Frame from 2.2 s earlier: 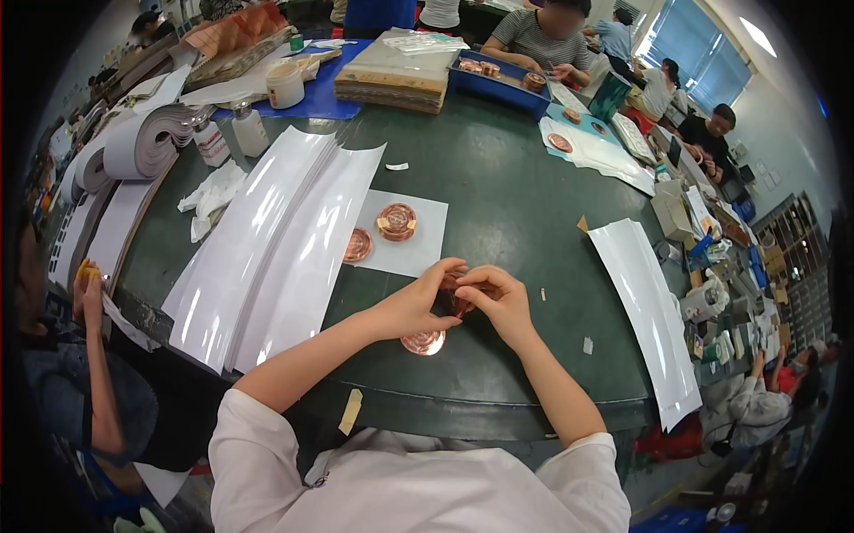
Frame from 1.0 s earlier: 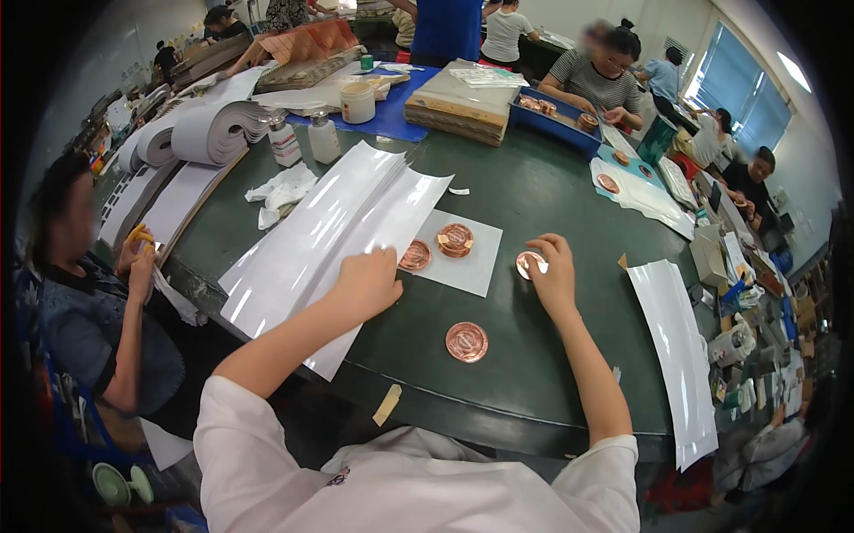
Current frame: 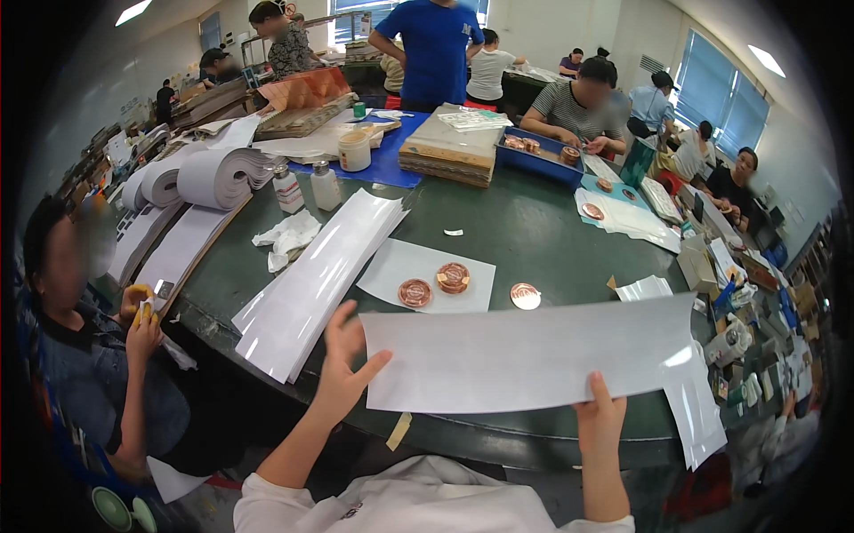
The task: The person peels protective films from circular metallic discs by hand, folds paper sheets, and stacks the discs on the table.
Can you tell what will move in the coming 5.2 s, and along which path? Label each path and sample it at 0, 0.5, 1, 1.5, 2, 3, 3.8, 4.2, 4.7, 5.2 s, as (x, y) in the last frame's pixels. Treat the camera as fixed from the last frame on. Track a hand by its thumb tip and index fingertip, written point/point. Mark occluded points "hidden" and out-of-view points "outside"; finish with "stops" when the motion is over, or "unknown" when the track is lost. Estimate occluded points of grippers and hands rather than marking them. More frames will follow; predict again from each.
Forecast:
long glossy white backing sheet: (527, 357) (527, 416) (478, 448) (469, 436) (477, 436) (474, 439) (459, 419) (446, 396) (576, 392) (476, 398)
left hand: (388, 355)/(354, 307) (418, 374)/(424, 364) (450, 418)/(454, 412) (443, 416)/(435, 410) (459, 418)/(449, 412) (454, 423)/(448, 416) (444, 403)/(453, 407) (341, 362)/(353, 362) (460, 443)/(465, 419) (418, 381)/(427, 352)
right hand: (592, 374)/(595, 356) (634, 431)/(652, 422) (536, 429)/(541, 401) (470, 391)/(481, 350) (477, 399)/(476, 368) (474, 390)/(472, 355) (470, 406)/(464, 382) (614, 438)/(611, 404) (653, 368)/(655, 354) (551, 431)/(568, 414)

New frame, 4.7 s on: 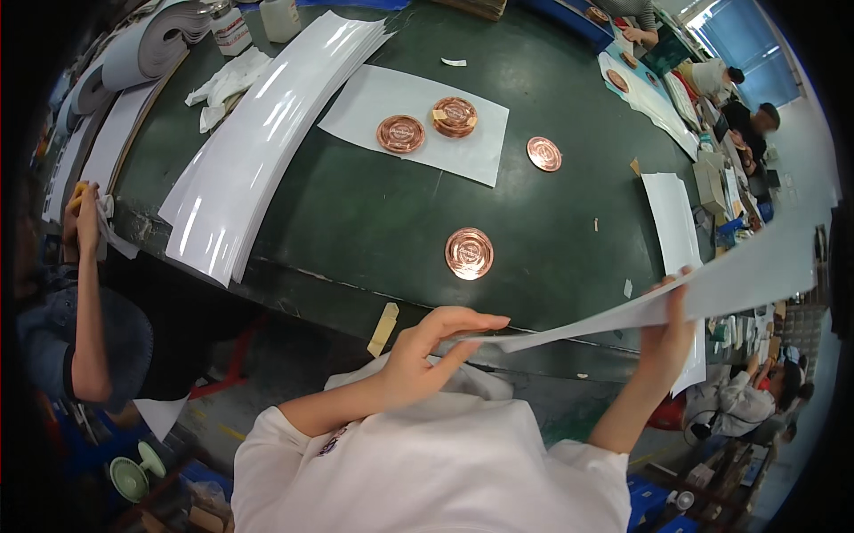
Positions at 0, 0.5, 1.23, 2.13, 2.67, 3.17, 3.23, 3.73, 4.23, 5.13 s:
long glossy white backing sheet: (634, 313) (510, 307) (521, 329) (527, 360) (507, 348) (520, 359) stops
left hand: (466, 345)/(475, 316) (416, 264)/(424, 217) (431, 290)/(441, 272) (443, 306)/(458, 311) (430, 309)/(434, 301) (430, 321)/(439, 315) (430, 321)/(438, 315) (426, 320)/(437, 314) (429, 321)/(437, 316) (435, 320)/(441, 312)
right hand: (683, 288)/(680, 269) (563, 330)/(582, 310) (565, 298)/(565, 271) (471, 319)/(459, 309) (513, 337)/(511, 335) (489, 238)/(487, 234) (488, 239)/(485, 237) (485, 246)/(487, 241) (485, 249)/(487, 243) (476, 266)/(481, 256)

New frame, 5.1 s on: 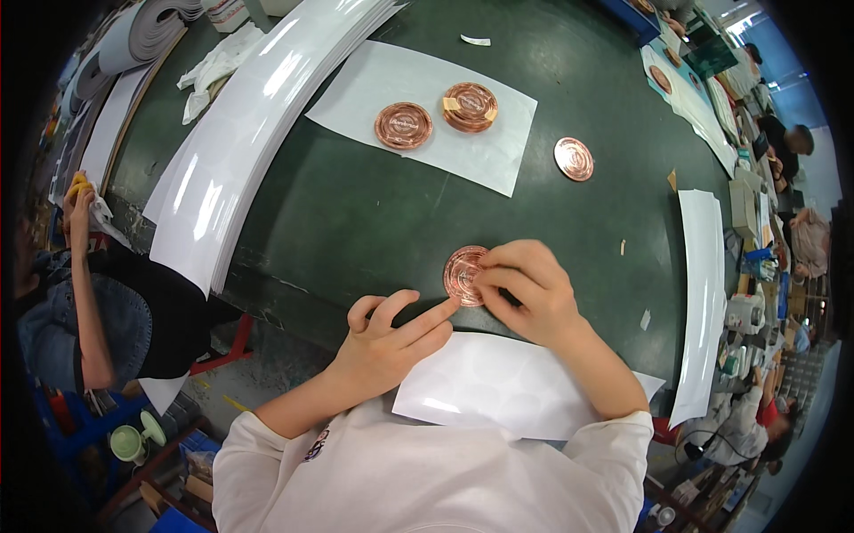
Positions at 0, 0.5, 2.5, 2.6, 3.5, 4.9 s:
right hand: (480, 284)/(486, 276) (499, 285)/(504, 285) (489, 272)/(492, 267) (489, 272)/(492, 267) (492, 270)/(492, 263) (528, 246)/(527, 246)

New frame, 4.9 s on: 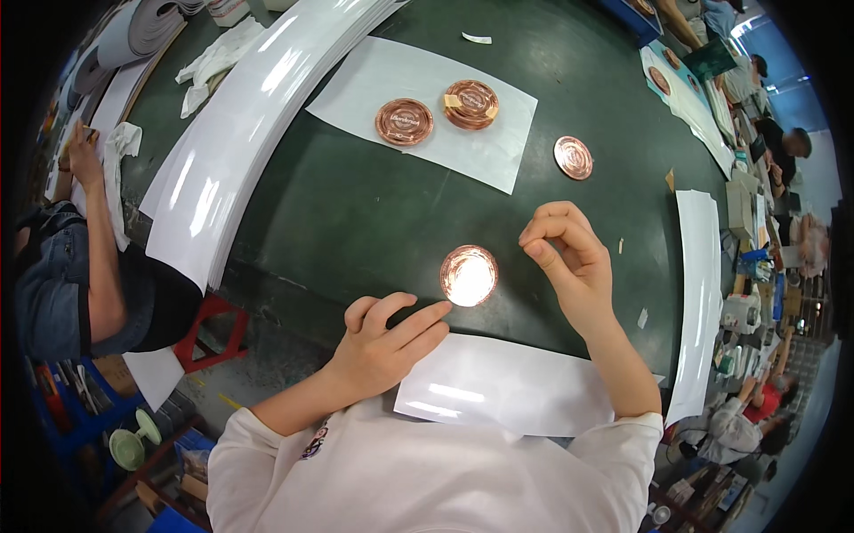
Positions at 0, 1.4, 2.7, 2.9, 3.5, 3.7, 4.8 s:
long glossy white backing sheet: (516, 386) (497, 395) (503, 389) (504, 390) (496, 385) (507, 382) (506, 380)
clear round film: hidden hidden hidden hidden (477, 366) (523, 284) (475, 278)
left hand: (424, 335)/(433, 329) (423, 338)/(425, 332) (436, 323)/(437, 316) (436, 320)/(437, 314) (434, 319)/(432, 312) (422, 317)/(432, 309) (417, 322)/(426, 316)
right hand: (526, 244)/(525, 244) (491, 302)/(469, 249) (480, 303)/(478, 247) (479, 312)/(477, 282) (507, 352)/(511, 349) (546, 283)/(553, 283) (500, 276)/(503, 273)

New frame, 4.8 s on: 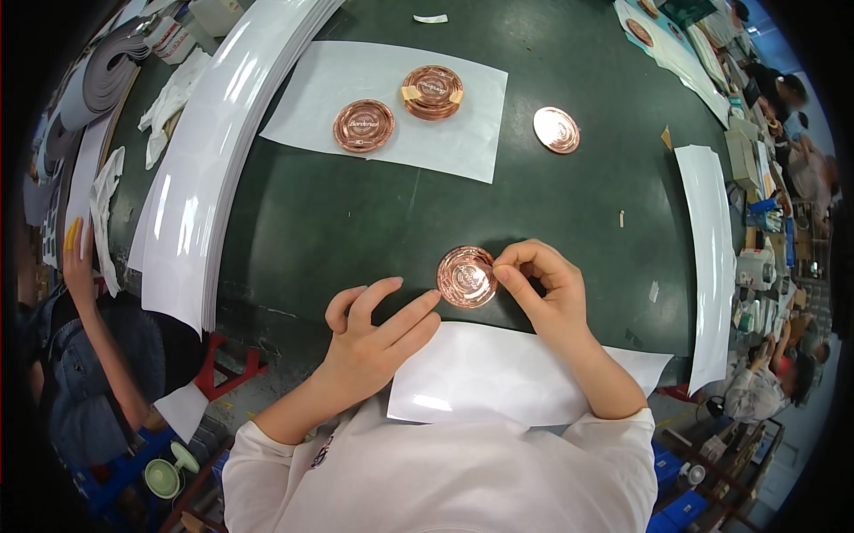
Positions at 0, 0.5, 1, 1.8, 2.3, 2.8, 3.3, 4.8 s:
long glossy white backing sheet: (514, 377) (513, 382) (513, 387) (505, 371) (507, 380) (498, 378) (495, 370) (495, 370)
shiny copper disc: (467, 276) (467, 276) (490, 270) (535, 209) stops
clear round film: (468, 276) (466, 275) (490, 270) hidden hidden hidden hidden hidden
clear round film: hidden hidden hidden hidden hidden (477, 392) (501, 281) (468, 277)
right hand: (494, 271)/(498, 267) (491, 272)/(496, 266) (514, 258)/(521, 249) (486, 347)/(481, 312) (480, 339)/(476, 333) (504, 393)/(501, 399) (525, 280)/(527, 273) (494, 276)/(500, 272)

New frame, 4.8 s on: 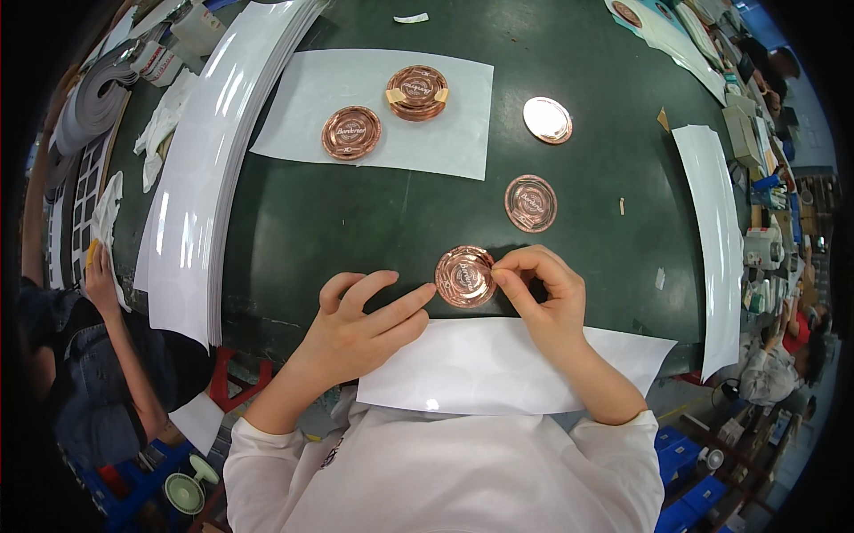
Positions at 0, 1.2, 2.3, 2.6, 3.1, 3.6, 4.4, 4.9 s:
long glossy white backing sheet: (500, 368) (498, 369) (490, 369) (488, 350) (493, 426) (473, 413) (470, 421) (462, 372)
shiny copper disc: (466, 276) (526, 203) (527, 212) stops
left hand: (408, 321)/(410, 323) (409, 318)/(398, 286) (444, 320)/(447, 298) (441, 312)/(440, 299) (443, 400)/(442, 374) (438, 386)/(428, 370) (440, 392)/(436, 381) (404, 340)/(406, 329)
right hand: (493, 274)/(498, 269) (549, 188)/(555, 173) (477, 337)/(472, 313) (487, 334)/(480, 283) (470, 429)/(457, 405) (475, 399)/(462, 383) (471, 404)/(464, 400) (500, 436)/(501, 449)

